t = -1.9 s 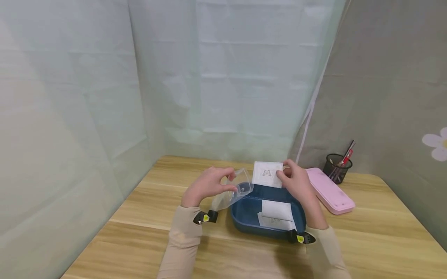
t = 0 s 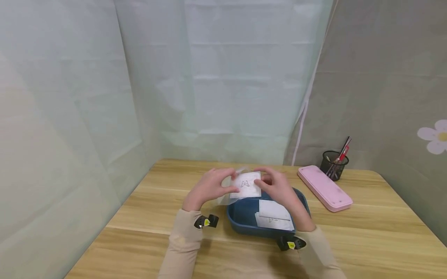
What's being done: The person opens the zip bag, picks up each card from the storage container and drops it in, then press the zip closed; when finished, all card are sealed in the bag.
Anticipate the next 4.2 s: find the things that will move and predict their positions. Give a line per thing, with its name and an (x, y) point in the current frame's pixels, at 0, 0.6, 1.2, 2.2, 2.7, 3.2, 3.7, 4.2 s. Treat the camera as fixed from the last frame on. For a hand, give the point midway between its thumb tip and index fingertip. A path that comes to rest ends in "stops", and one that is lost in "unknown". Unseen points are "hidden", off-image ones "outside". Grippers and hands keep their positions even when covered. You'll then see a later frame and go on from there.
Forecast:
clear plastic zip bag: (230, 191) (233, 188) stops
white butterfly card: (246, 185) (239, 184) (234, 185) hidden hidden hidden hidden hidden
left hand: (229, 186) (233, 185) (233, 183) (229, 178) (228, 175) (227, 179) stops
right hand: (247, 177) (240, 178) (236, 178) (239, 183) (246, 184) (251, 180) (254, 188) (253, 202)

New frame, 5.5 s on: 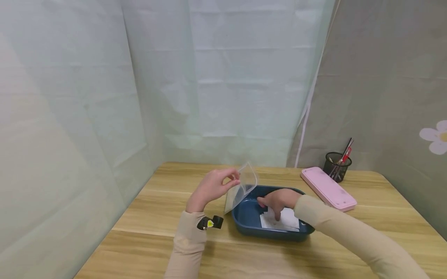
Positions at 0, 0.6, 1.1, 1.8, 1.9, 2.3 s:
white butterfly card: (281, 216) (282, 217) (282, 217) (286, 211) (287, 210) (272, 198)
right hand: (263, 216) (263, 215) (258, 216) (266, 208) (265, 206) (264, 191)

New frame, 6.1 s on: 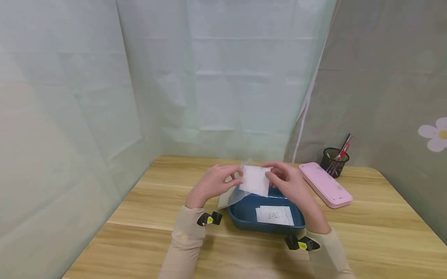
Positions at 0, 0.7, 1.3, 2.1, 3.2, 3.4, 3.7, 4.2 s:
clear plastic zip bag: (234, 191) (235, 189) (237, 185) (237, 179) (235, 177) (235, 177) (239, 186) (234, 180)
white butterfly card: (255, 180) (255, 180) (248, 183) (242, 181) (229, 176) (228, 177) hidden hidden
left hand: (235, 181) (236, 180) (238, 180) (240, 180) (245, 182) (245, 182) (238, 178) (225, 170)
right hand: (257, 171) (257, 170) (252, 172) (244, 175) (243, 178) (243, 179) (250, 172) (254, 170)

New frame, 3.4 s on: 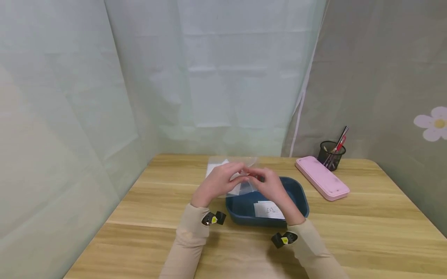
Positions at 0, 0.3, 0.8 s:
clear plastic zip bag: (231, 174) (235, 183) (230, 176)
left hand: (241, 178) (234, 175) (221, 167)
right hand: (239, 175) (247, 168) (250, 166)

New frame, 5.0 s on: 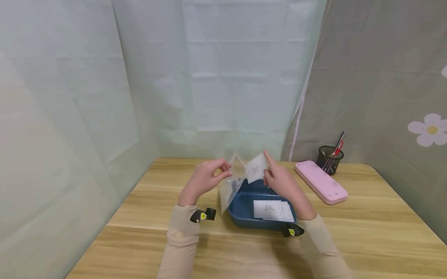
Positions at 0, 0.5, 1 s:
white butterfly card: (256, 168) (265, 161) (269, 155)
right hand: (257, 160) (269, 156) (276, 152)

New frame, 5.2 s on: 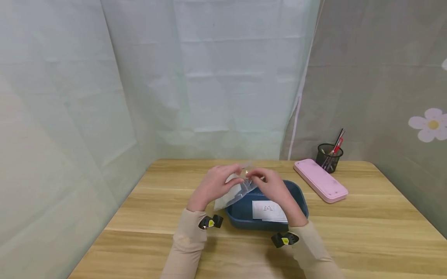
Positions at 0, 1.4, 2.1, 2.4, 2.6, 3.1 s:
white butterfly card: (267, 210) (267, 210) (267, 211) (267, 209) (266, 206) (260, 196)
left hand: (235, 179) (226, 176) (223, 175) stops
right hand: (242, 177) (252, 206) (252, 206) (255, 206) (255, 200) (252, 189)

